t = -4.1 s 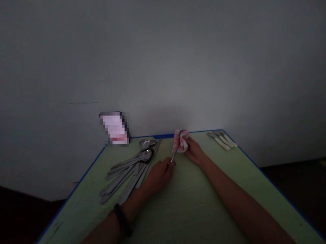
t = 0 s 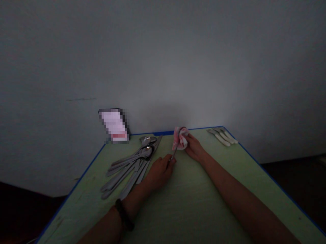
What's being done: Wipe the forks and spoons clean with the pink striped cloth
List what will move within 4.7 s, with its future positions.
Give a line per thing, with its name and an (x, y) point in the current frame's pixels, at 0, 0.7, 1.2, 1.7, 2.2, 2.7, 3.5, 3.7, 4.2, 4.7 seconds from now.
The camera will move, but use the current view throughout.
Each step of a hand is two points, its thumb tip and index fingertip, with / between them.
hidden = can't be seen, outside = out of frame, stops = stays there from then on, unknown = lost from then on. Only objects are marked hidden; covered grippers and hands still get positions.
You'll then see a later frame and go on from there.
right hand: (183, 135)/(182, 135) (185, 133)/(185, 135) (183, 139)/(183, 138) (182, 139)/(182, 138) (183, 139)/(182, 138) (183, 139)/(183, 137) (184, 135)/(183, 135) (182, 139)/(182, 136) (190, 130)/(187, 133) (188, 134)/(183, 133)

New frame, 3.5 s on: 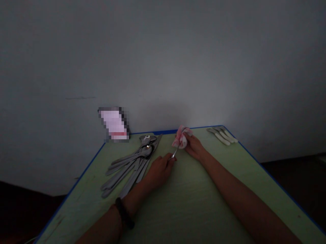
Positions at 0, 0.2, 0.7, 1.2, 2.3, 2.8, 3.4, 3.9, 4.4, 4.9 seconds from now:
right hand: (184, 134)/(183, 134) (182, 138)/(182, 135) (190, 129)/(187, 132) (188, 133)/(183, 131) (184, 133)/(183, 132) (184, 139)/(182, 134) (183, 135)/(181, 133) stops

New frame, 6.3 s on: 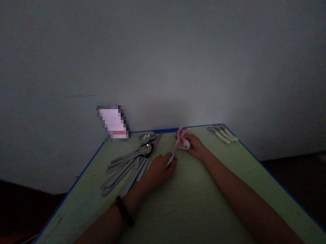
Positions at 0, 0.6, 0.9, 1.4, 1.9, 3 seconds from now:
right hand: (183, 138)/(181, 132) (183, 138)/(181, 134) (183, 138)/(181, 134) (183, 137)/(181, 133) (187, 128)/(182, 130) (189, 127)/(184, 134)

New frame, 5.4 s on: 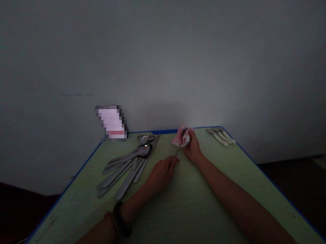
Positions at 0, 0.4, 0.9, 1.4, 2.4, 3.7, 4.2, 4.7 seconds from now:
metal spoon: (179, 148) (179, 149) (177, 150) (184, 147) (183, 148) (176, 146) (177, 144) (174, 136)
pink striped cloth: hidden (186, 136) (181, 139) (189, 135) (189, 135) (179, 140) (181, 137) (171, 142)
left hand: (176, 159)/(179, 162) (178, 160)/(179, 163) (176, 162)/(179, 161) (177, 164)/(180, 159) (176, 164)/(179, 152) (174, 162)/(175, 150) (174, 158)/(176, 162) (170, 154)/(171, 163)

